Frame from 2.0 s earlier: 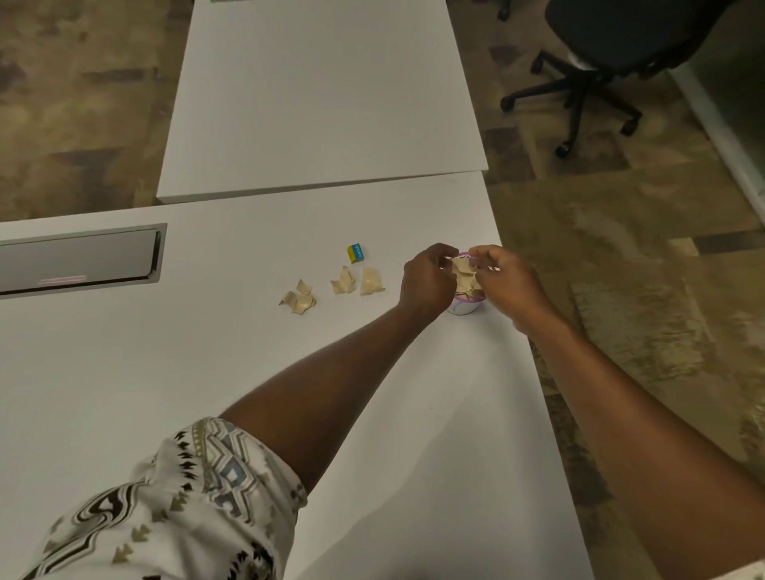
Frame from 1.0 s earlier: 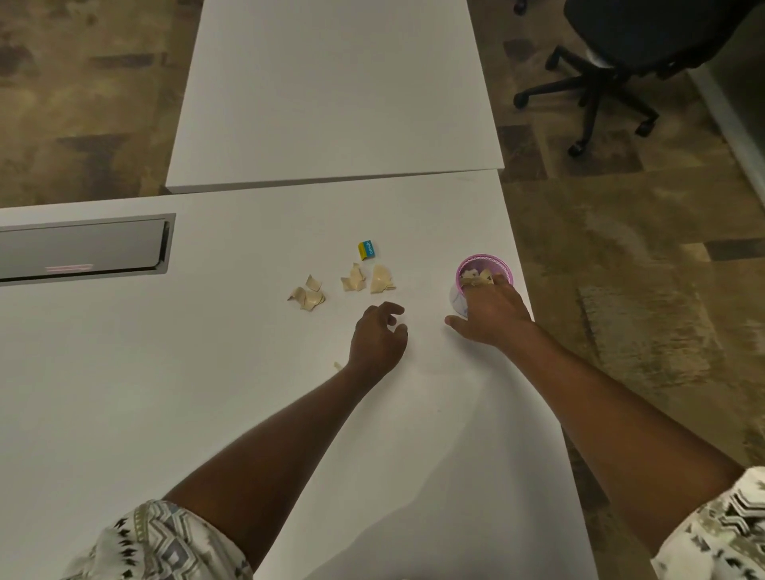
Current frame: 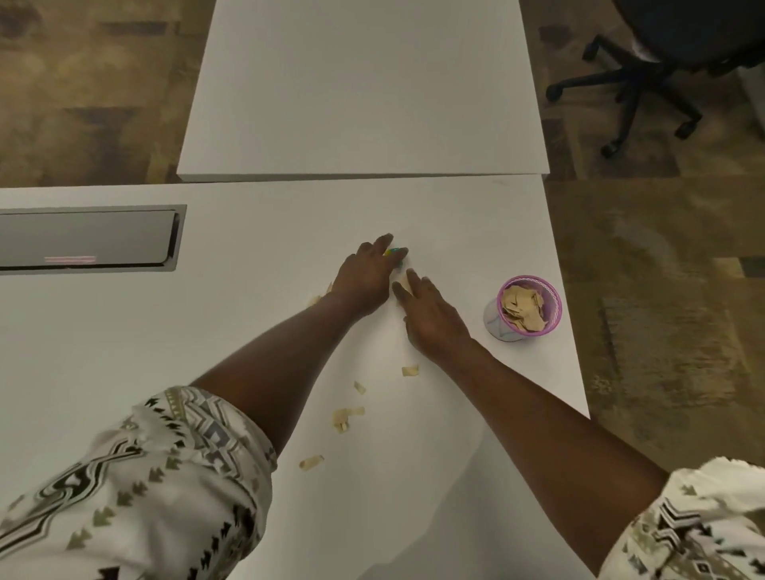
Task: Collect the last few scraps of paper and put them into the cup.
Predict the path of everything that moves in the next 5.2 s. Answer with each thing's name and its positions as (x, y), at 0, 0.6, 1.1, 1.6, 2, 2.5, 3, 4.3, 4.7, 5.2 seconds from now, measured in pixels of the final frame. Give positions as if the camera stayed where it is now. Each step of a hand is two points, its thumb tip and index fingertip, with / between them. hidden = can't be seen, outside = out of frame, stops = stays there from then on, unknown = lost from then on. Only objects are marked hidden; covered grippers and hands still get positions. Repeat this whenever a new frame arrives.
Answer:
blue and yellow wrapper: (392, 252) (431, 269) (469, 285) (518, 312) (508, 302) stops
flat brown paper scrap: (405, 285) (464, 294) (523, 303) (533, 297) stops
small rectangular paper scrap: (410, 371) (410, 371) (410, 371) (410, 371) (410, 371) (410, 371) hidden (392, 371) (514, 317) hidden
small bent paper scrap: (344, 419) (344, 419) (344, 419) (344, 419) (344, 419) (344, 419) (349, 410) (357, 387) (466, 328) (529, 306)
small paper strip: (311, 462) (311, 462) (311, 462) (311, 462) (311, 462) (311, 462) (342, 422) hidden hidden hidden
left hand: (382, 277)/(401, 248) (378, 286)/(382, 281) (470, 299)/(476, 272) (515, 324)/(518, 303) (428, 359)/(423, 334) (321, 479)/(261, 451) (355, 421)/(323, 376) (338, 387)/(343, 396) (457, 329)/(455, 339) (517, 306)/(525, 297)
right hand: (413, 314)/(400, 279) (427, 334)/(418, 335) (529, 308)/(526, 308) (555, 312)/(546, 303) (467, 350)/(470, 333) (401, 419)/(428, 368) (375, 423)/(371, 371) (393, 372)/(388, 368) (517, 320)/(517, 318) (565, 315)/(553, 301)

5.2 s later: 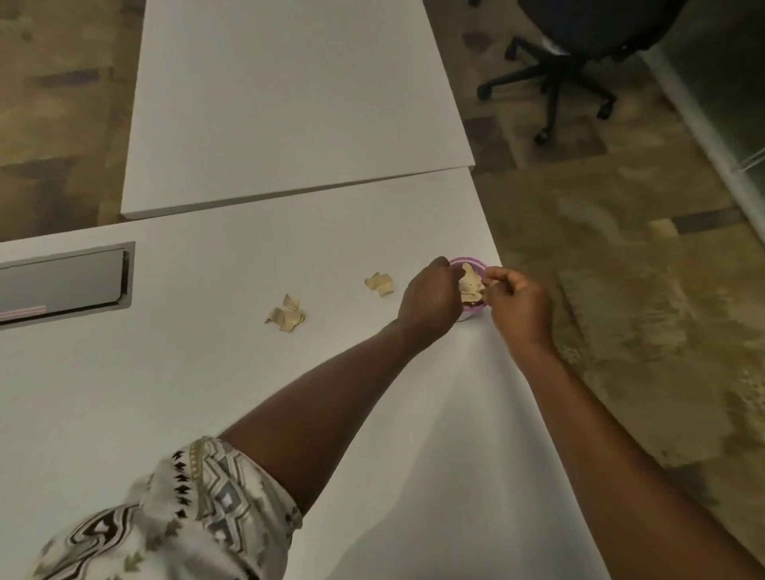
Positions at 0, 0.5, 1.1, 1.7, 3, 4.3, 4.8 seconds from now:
crumpled brown paper scrap: (380, 283) (380, 283) hidden hidden (482, 274) hidden hidden
large crumpled brown paper scrap: (286, 315) (286, 315) (298, 313) (299, 333) (465, 281) hidden hidden
left hand: (452, 285)/(460, 277) (375, 323)/(372, 301) (280, 332)/(289, 294) (281, 346)/(297, 345) (449, 282)/(450, 259) (289, 344)/(299, 317) (289, 362)/(296, 355)
right hand: (496, 287)/(485, 276) (452, 290)/(447, 278) (383, 296)/(358, 276) (387, 324)/(377, 326) (484, 277)/(477, 258) (430, 309)/(439, 280) (349, 396)/(324, 379)

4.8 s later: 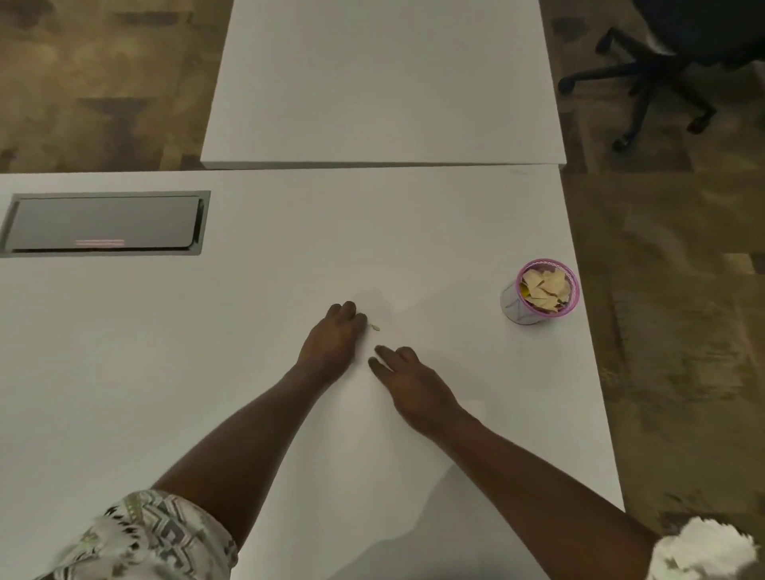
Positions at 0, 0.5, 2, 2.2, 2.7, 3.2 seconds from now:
tiny paper sliver: hidden hidden (413, 323) (446, 324) (554, 287) hidden
small torn paper piece: hidden hidden (359, 344) (401, 322) hidden hidden
left hand: (347, 336)/(354, 331) (349, 342)/(355, 332) (363, 344)/(357, 358) (397, 326)/(395, 335) (524, 275)/(524, 285) (512, 288)/(506, 300)
right hand: (403, 381)/(379, 359) (402, 368)/(394, 368) (417, 322)/(416, 321) (451, 319)/(448, 317) (561, 294)/(554, 288) (575, 298)/(569, 293)

